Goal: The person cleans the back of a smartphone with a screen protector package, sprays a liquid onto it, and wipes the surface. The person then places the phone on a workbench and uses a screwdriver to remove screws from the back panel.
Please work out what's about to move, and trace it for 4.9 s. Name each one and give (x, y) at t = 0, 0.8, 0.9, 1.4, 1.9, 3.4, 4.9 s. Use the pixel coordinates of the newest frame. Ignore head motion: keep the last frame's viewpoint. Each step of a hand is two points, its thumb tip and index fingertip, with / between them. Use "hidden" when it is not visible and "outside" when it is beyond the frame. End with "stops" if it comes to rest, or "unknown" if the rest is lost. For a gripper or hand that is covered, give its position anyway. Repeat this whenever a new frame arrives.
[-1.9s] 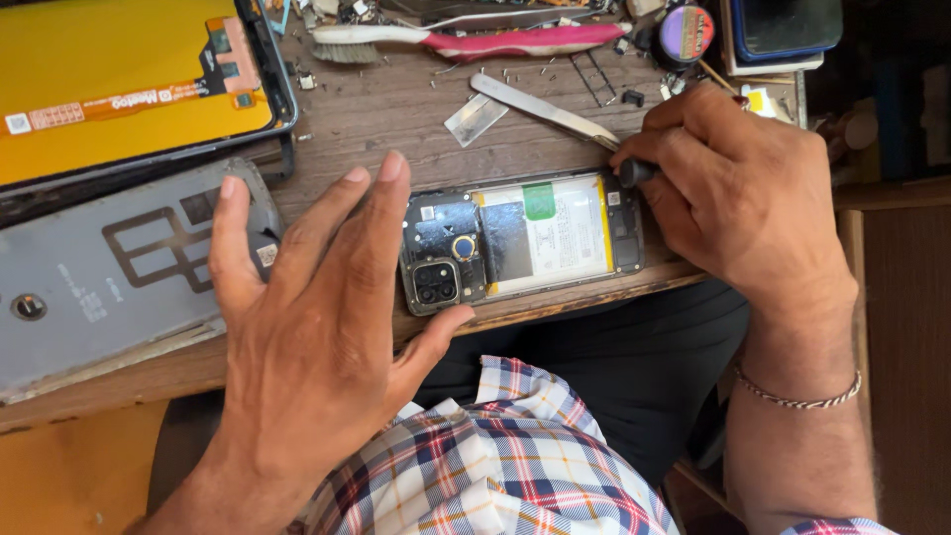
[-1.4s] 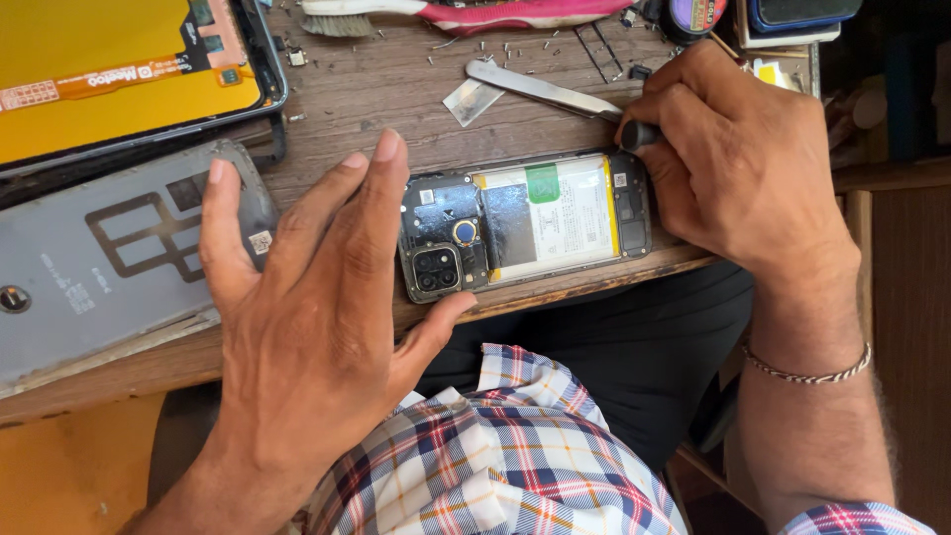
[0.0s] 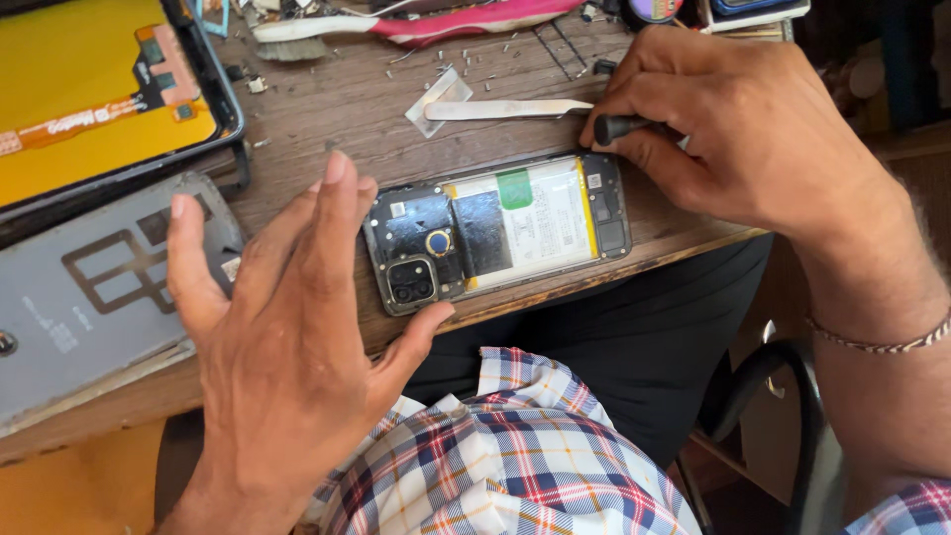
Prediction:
black precision screwdriver: (614, 128) (828, 88) (896, 41) (749, 144) (728, 136) (695, 124) (695, 143)
left hand: (441, 315)/(324, 171) (435, 316)/(327, 177) (434, 316)/(332, 179) (439, 314)/(375, 206) (437, 315)/(380, 226) (446, 310)/(386, 222) (433, 311)/(374, 227)
right hand: (619, 142)/(604, 113) (772, 138)/(773, 81) (783, 121)/(858, 37) (711, 150)/(873, 105) (689, 151)/(822, 89) (690, 118)/(758, 29) (667, 131)/(778, 23)

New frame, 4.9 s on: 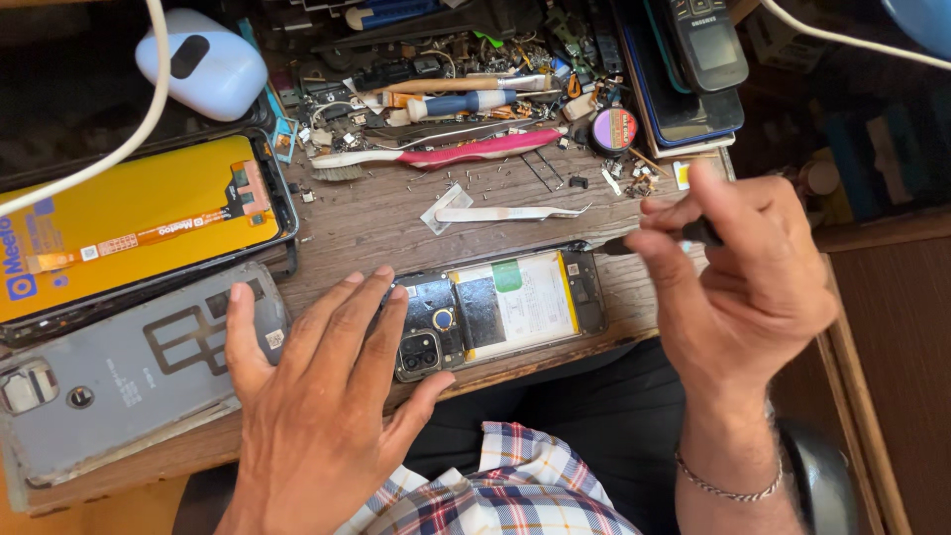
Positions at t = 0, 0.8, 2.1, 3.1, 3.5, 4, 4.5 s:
black precision screwdriver: (663, 238) (704, 243) (649, 257) (657, 251) (667, 236) (663, 246) (684, 259)
right hand: (640, 227)/(714, 151) (681, 247)/(802, 189) (632, 251)/(656, 197) (635, 248)/(681, 179) (659, 237)/(709, 165) (666, 251)/(736, 181) (673, 263)/(755, 198)

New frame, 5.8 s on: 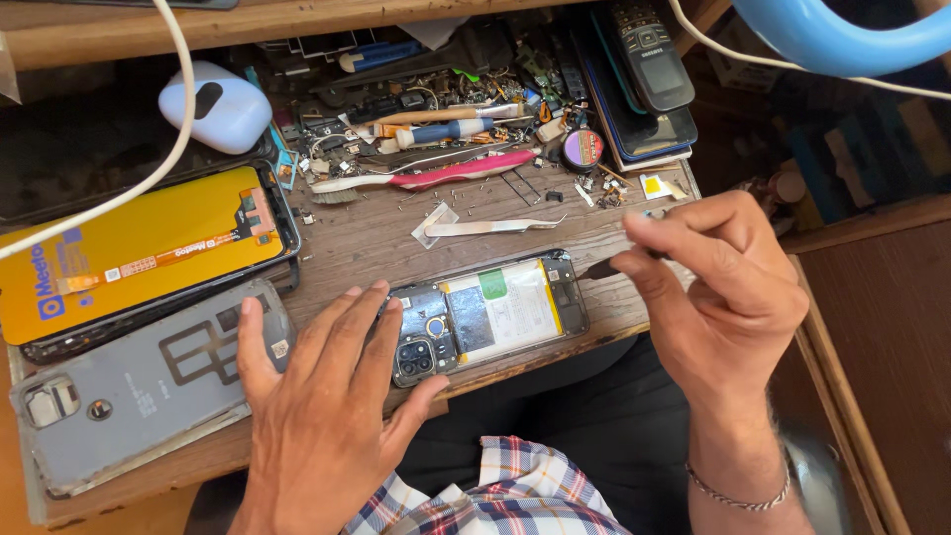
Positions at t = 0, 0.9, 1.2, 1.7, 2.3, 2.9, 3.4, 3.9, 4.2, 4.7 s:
black precision screwdriver: (624, 260) (633, 253) (640, 250) (644, 245) (638, 251) (647, 253) (632, 257) (610, 271) (613, 260) (621, 267)
right hand: (625, 250)/(643, 202) (633, 250)/(660, 185) (636, 253)/(664, 182) (639, 248)/(673, 181) (634, 252)/(672, 183) (638, 258)/(705, 179) (618, 259)/(668, 191) (608, 250)/(623, 215) (606, 259)/(623, 203) (611, 256)/(642, 199)

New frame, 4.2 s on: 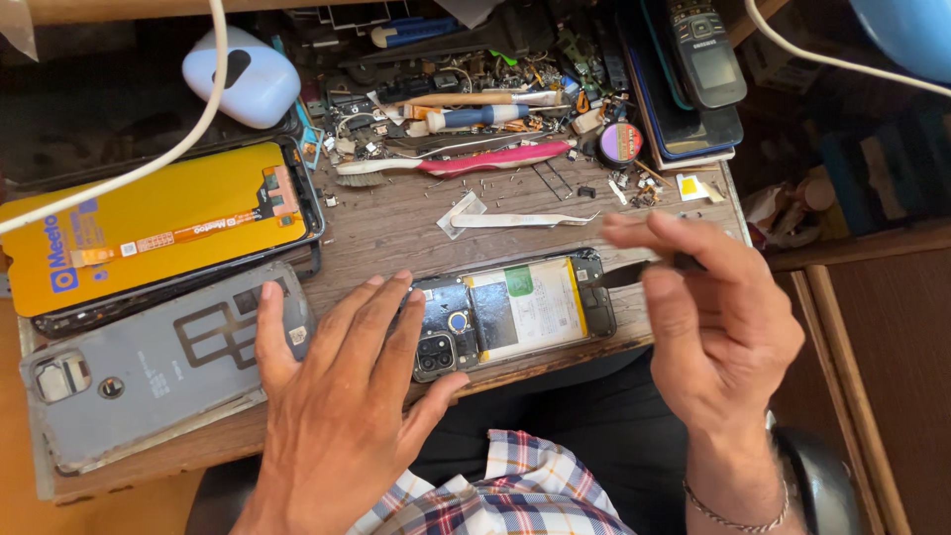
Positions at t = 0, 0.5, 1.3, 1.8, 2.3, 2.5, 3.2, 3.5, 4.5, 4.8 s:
black precision screwdriver: (645, 270) (652, 278) (648, 266) (645, 276) (699, 282) (695, 293) (666, 295) (652, 295) (682, 280) (677, 287)
right hand: (637, 269)/(661, 214) (642, 266)/(680, 210) (639, 271)/(688, 206) (624, 268)/(686, 201) (687, 282)/(787, 219) (694, 290)/(790, 233) (633, 292)/(692, 246) (661, 278)/(680, 238) (670, 274)/(731, 210) (682, 281)/(730, 220)

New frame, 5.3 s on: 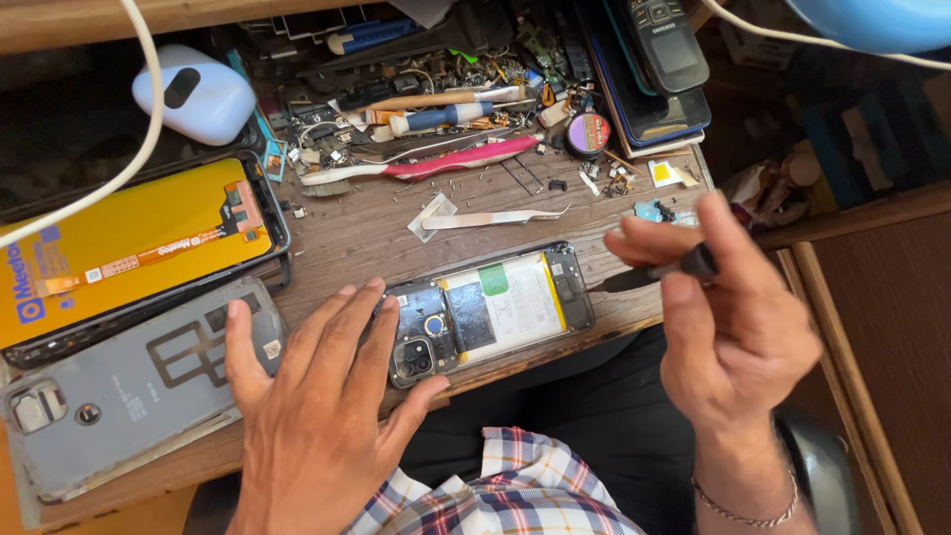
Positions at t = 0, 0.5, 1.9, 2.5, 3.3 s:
black precision screwdriver: (655, 273) (689, 312) (664, 324) (653, 332) (674, 323)
right hand: (657, 276)/(707, 202) (679, 317)/(766, 257) (661, 321)/(680, 273) (631, 333)/(666, 273) (664, 325)/(702, 260)

